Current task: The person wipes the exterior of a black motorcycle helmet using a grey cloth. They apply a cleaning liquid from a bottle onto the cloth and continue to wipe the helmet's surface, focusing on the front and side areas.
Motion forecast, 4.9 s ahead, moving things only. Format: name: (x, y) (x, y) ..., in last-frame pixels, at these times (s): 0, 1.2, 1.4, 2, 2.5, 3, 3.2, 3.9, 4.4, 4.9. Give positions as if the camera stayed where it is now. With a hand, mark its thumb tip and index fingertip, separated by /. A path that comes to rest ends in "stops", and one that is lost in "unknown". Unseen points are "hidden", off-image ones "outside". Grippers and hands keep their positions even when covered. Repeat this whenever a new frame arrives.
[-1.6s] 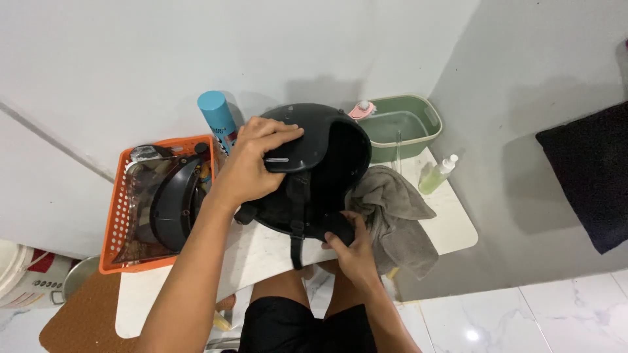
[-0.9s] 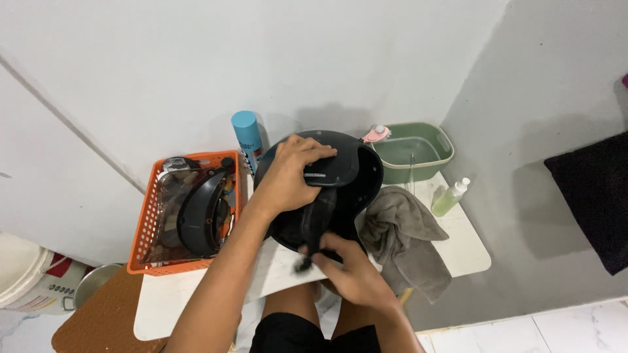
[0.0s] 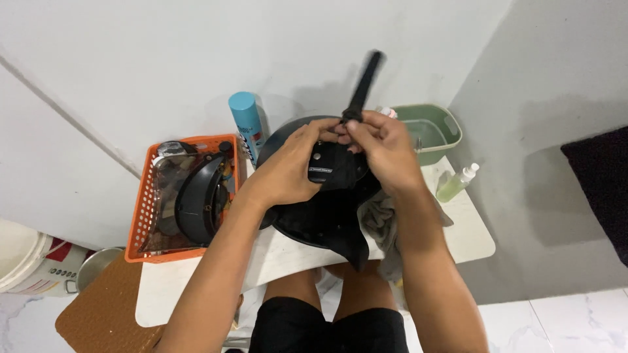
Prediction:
black motorcycle helmet: (319, 184) (325, 171) (326, 172) (317, 182) (325, 182) (324, 183) (324, 184) (318, 182) stops
small spray bottle of green liquid: (455, 184) (455, 184) (455, 184) (424, 201) (408, 203) (408, 210) (403, 213) (404, 216) (400, 211) (366, 214)
left hand: (321, 184)/(342, 123) (333, 171)/(330, 117) (339, 169)/(334, 118) (290, 166)/(318, 126) (315, 164)/(336, 127) (315, 168)/(334, 130) (313, 167)/(336, 130) (309, 169)/(328, 132) (311, 172)/(332, 128) (313, 179)/(335, 131)
right hand: (350, 124)/(346, 115) (440, 169)/(477, 157) (443, 182)/(484, 175) (423, 187)/(432, 174) (408, 192)/(411, 177) (423, 197)/(425, 181) (416, 195)/(409, 181) (417, 198)/(416, 179) (399, 197)/(414, 173) (358, 219)/(348, 190)

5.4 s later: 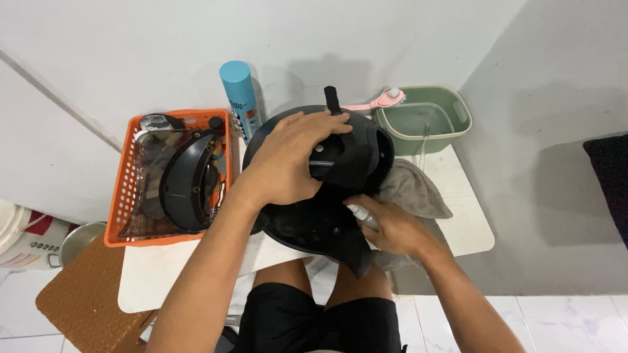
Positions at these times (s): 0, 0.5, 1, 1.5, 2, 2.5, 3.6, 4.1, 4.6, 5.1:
small spray bottle of green liquid: (369, 219) (367, 222) (364, 232) (406, 205) (466, 178) stops
clear toothbrush: (424, 146) (424, 146) (424, 146) (424, 146) (424, 146) (424, 146) (419, 107) (411, 191) hidden hidden
left hand: (315, 181)/(347, 128) (312, 184)/(343, 132) (310, 201)/(352, 158) (307, 193)/(347, 147) (309, 193)/(351, 145) (307, 190)/(351, 145) (309, 195)/(346, 143) (310, 195)/(348, 150) (313, 194)/(347, 147) (303, 197)/(347, 150)
right hand: (365, 227)/(345, 205) (366, 229)/(345, 209) (366, 246)/(342, 214) (400, 216)/(411, 177) (455, 171)/(477, 158) (463, 172)/(496, 170) (425, 127)/(424, 121) (418, 211)/(417, 197) (354, 221)/(346, 220) (338, 211)/(340, 213)

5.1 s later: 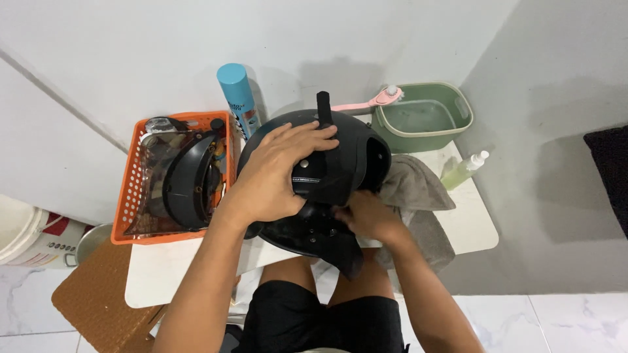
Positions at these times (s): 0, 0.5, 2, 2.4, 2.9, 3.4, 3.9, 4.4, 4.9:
left hand: (295, 194)/(337, 147) (294, 196)/(337, 147) (297, 201)/(337, 156) (300, 193)/(335, 146) (303, 191)/(335, 142) (302, 192)/(337, 145) (304, 197)/(339, 151) (308, 201)/(341, 154) (300, 218)/(342, 177)
right hand: (337, 209)/(339, 212) (323, 211)/(319, 188) (372, 226)/(372, 227) (357, 208)/(358, 216) (324, 212)/(325, 213) (350, 206)/(352, 212) (368, 212)/(369, 216) (376, 221)/(373, 226) (366, 234)/(353, 235)

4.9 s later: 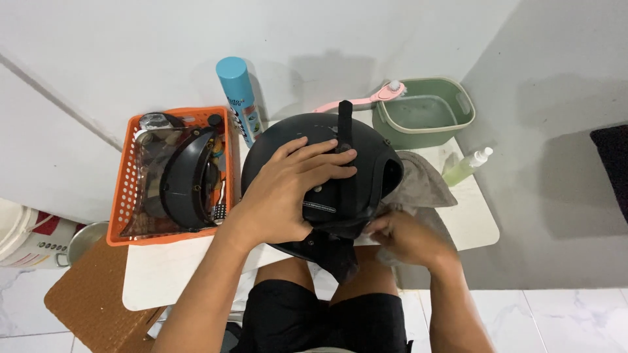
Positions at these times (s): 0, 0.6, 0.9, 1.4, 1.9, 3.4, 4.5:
left hand: (308, 220)/(351, 178) (309, 218)/(354, 176) (308, 217)/(351, 169) (308, 215)/(350, 167) (319, 212)/(349, 161) stops
right hand: (371, 234)/(357, 235) (365, 224)/(368, 231) (338, 217)/(343, 227) (345, 216)/(348, 217) (334, 220)/(334, 221) (388, 229)/(379, 227) (382, 232)/(376, 233)

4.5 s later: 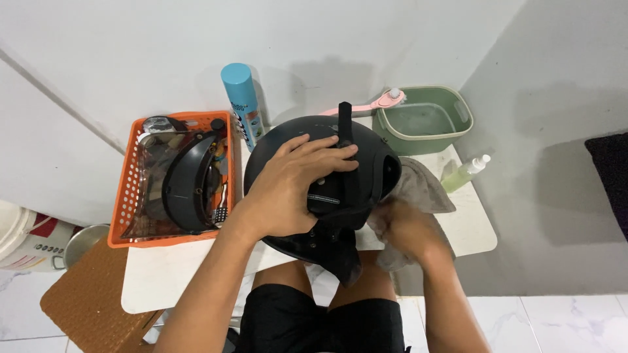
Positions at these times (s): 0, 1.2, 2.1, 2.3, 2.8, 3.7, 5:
clear toothbrush: hidden (327, 232) (327, 235) (327, 236) hidden hidden (426, 122)
left hand: (317, 212)/(353, 168) (319, 208)/(360, 168) (323, 215)/(356, 164) (325, 223)/(354, 169) (341, 227)/(349, 174) (309, 223)/(350, 179) (301, 217)/(343, 165)
right hand: (382, 236)/(376, 236) (338, 235)/(335, 237) (339, 229)/(328, 234) (333, 237)/(324, 240) (339, 238)/(332, 232) (363, 233)/(369, 244) (441, 135)/(441, 131)

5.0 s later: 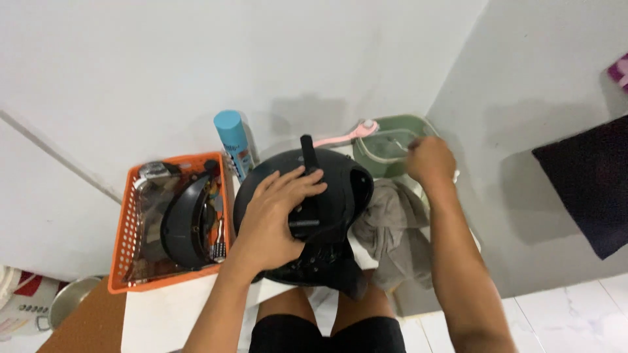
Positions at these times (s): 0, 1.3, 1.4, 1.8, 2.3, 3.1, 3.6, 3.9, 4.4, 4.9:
clear toothbrush: (397, 144) hidden hidden hidden hidden hidden hidden hidden hidden (367, 240)
left hand: (293, 238)/(326, 187) (317, 244)/(346, 199) (318, 239)/(347, 199) (320, 241)/(344, 200) (325, 240)/(344, 197) (315, 237)/(342, 197) (308, 240)/(338, 197) (306, 238)/(339, 195) (313, 229)/(339, 190) (314, 233)/(343, 186)
right hand: (411, 154)/(411, 150) (345, 249)/(354, 258) (346, 253)/(356, 262) (347, 251)/(357, 260) (350, 249)/(361, 258) (343, 242)/(356, 253) (346, 234)/(360, 247) (353, 235)/(368, 248) (352, 239)/(362, 249) (444, 331)/(407, 345)

